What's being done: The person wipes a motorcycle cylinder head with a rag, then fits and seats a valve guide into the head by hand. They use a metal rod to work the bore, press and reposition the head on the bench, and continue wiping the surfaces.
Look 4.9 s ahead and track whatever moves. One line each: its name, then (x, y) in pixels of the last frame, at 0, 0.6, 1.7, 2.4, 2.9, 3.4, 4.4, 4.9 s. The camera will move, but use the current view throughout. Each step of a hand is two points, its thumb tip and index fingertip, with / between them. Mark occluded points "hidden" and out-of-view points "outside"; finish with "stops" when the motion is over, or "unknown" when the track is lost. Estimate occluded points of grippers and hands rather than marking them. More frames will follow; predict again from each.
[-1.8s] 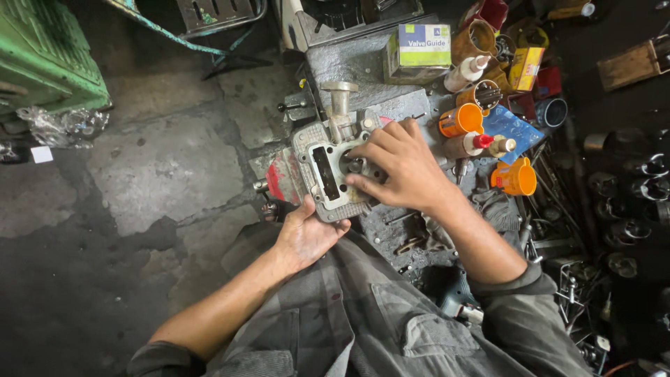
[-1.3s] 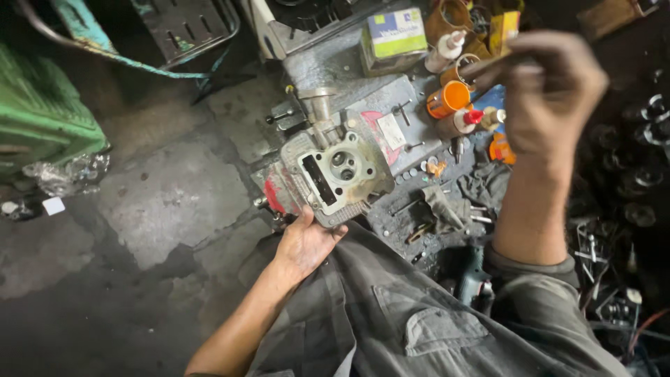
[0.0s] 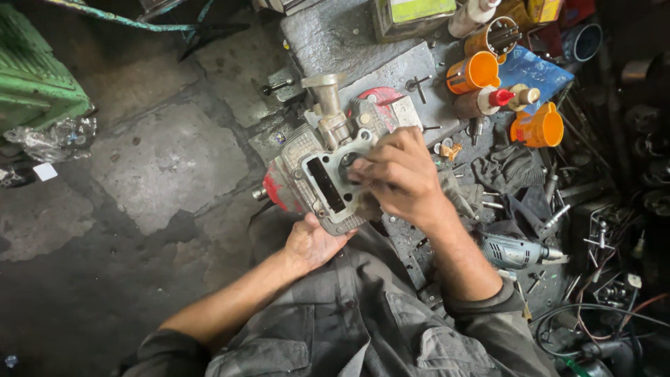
motorcycle cylinder head: (333, 176) (334, 173) (334, 169) (348, 164) (352, 160) (357, 154) hidden hidden
left hand: (314, 218)/(345, 192) (311, 205)/(341, 185) (311, 204)/(340, 184) (314, 200)/(343, 184) (319, 197)/(347, 184) (324, 190)/(348, 179) (8, 198)/(43, 181) outside
right hand: (355, 173)/(362, 164) (361, 182)/(358, 172) (360, 179)/(356, 171) (439, 67)/(462, 68) (439, 84)/(443, 77) (435, 75)/(438, 68) (31, 135)/(58, 119) (67, 62)/(82, 64)

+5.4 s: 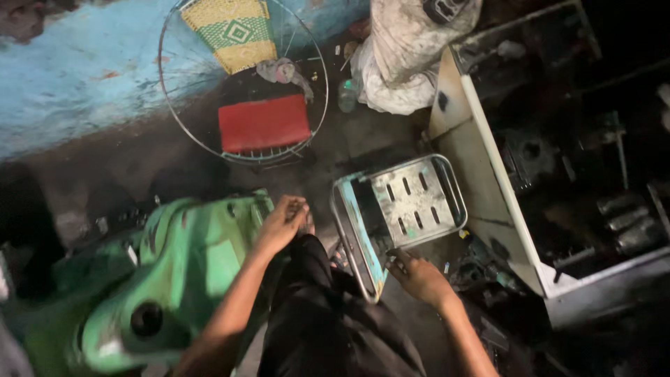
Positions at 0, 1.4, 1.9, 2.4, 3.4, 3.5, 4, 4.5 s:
left hand: (307, 204)/(302, 199) (294, 144)/(287, 117) (313, 133)/(323, 121) (367, 274)/(357, 263) outside outside outside outside
right hand: (390, 268)/(390, 256) (350, 132)/(354, 126) (367, 160)/(367, 161) outside outside outside outside outside

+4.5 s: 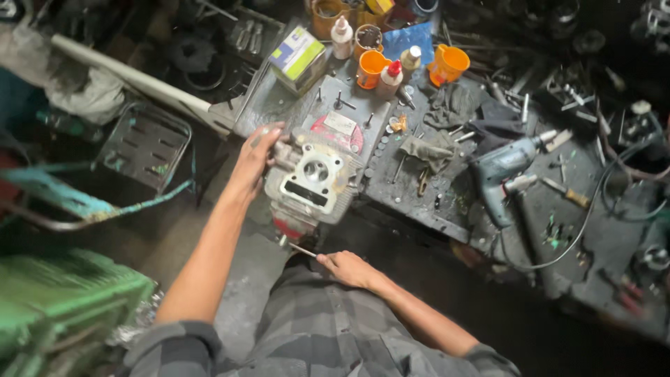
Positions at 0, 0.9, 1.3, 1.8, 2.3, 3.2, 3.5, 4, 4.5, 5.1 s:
motorcycle cylinder head: (313, 178) (319, 179) (375, 162) (323, 178) (310, 177) stops
dark-headed engine valve: (368, 120) (368, 120) (368, 120) (368, 120) (368, 120) (368, 120) (368, 120) (368, 120) (368, 120) (339, 127)
metal vise handle: (300, 249) (282, 242) (282, 242) (282, 242) (282, 242) (282, 242) (282, 242) (282, 242) hidden hidden
left hand: (277, 130)/(285, 125) (291, 123)/(281, 125) (337, 209)/(309, 189) (373, 195)/(387, 187) (367, 194)/(383, 189) (367, 205)/(389, 204) (347, 243)/(362, 247) (189, 198)/(215, 232) (258, 249)/(284, 242) (282, 211)/(268, 181)
right hand: (320, 257)/(327, 269) (371, 179)/(348, 176) (425, 129)/(426, 104) (267, 165)/(272, 154) (268, 150)/(274, 145) (344, 154)/(364, 126) (343, 171)/(360, 149) (335, 173)/(357, 150) (360, 140)/(362, 124) (342, 131)/(342, 125)

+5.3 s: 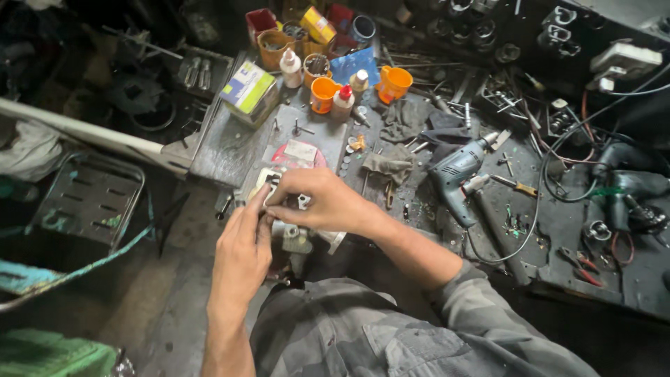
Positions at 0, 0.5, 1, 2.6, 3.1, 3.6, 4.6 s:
dark-headed engine valve: (266, 207) hidden hidden hidden hidden hidden (228, 236)
dark cup of black paste: hidden hidden hidden outside outside (668, 223) (334, 137)
left hand: (270, 217)/(266, 184) (269, 212)/(271, 205) (241, 236)/(240, 225) unknown
right hand: (278, 214)/(276, 203) (327, 158)/(330, 148) (343, 146)/(342, 139) (455, 179)/(458, 174) outside (662, 221)/outside (329, 161)/(338, 152)

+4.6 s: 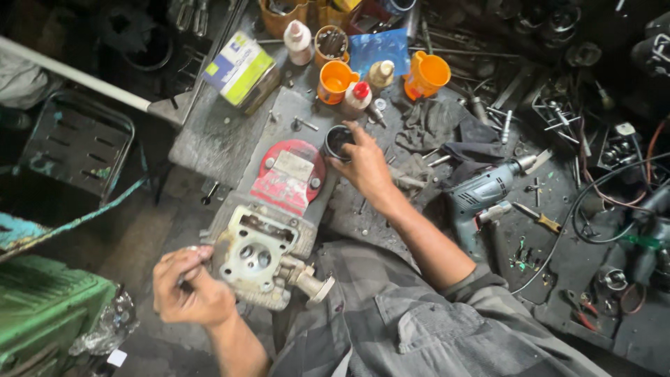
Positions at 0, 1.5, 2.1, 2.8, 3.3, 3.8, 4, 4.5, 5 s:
dark-headed engine valve: (199, 262) (197, 250) (358, 242) (349, 233) (374, 250) (372, 250) (383, 252) (369, 249) (367, 245)
left hand: (187, 252)/(192, 256) (188, 249)/(163, 246) (354, 253)/(355, 262) (351, 251)/(338, 260) (363, 262)/(344, 260) (367, 264)/(347, 263) (373, 260)/(356, 262) (364, 260)/(349, 259) (357, 258)/(342, 263)
right hand: (331, 163)/(343, 154) (407, 137)/(356, 125) (420, 231)/(361, 195) (362, 263)/(359, 205) (361, 272)/(369, 192) (354, 247)/(363, 208) (412, 285)/(388, 219) (393, 265)/(376, 230) (394, 293)/(374, 223)

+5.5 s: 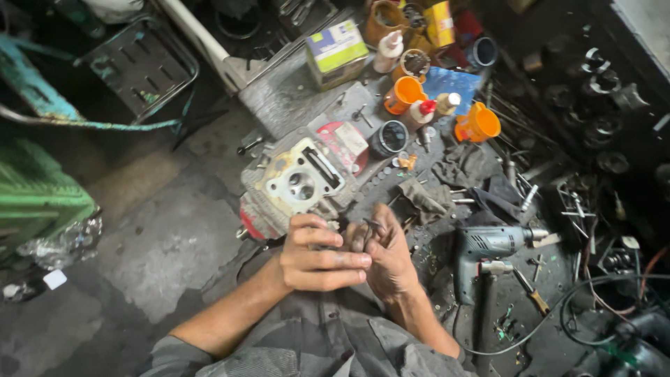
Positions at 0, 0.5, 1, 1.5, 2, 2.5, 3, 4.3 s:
dark-headed engine valve: (370, 227) (310, 185) (307, 188) (301, 193) (302, 192) (302, 192) (302, 192) hidden
dirty olive-grey rag: (426, 200) (426, 200) (426, 200) (426, 200) (441, 198) (469, 198) stops
thin dark rod: (398, 196) (398, 196) (398, 196) (398, 196) (398, 196) (412, 183) (460, 192) hidden
left hand: (361, 264)/(365, 275) (268, 242)/(228, 230) (259, 218)/(228, 203) (281, 197)/(265, 184) (275, 194)/(263, 187) (275, 194)/(265, 186) (363, 246)/(373, 213) (303, 257)/(311, 187)
right hand: (373, 244)/(381, 228) (316, 190)/(315, 170) (317, 195)/(312, 180) (309, 218)/(301, 194) (445, 209)/(454, 186) (398, 208)/(392, 196) (421, 231)/(437, 222) (312, 227)/(307, 220)

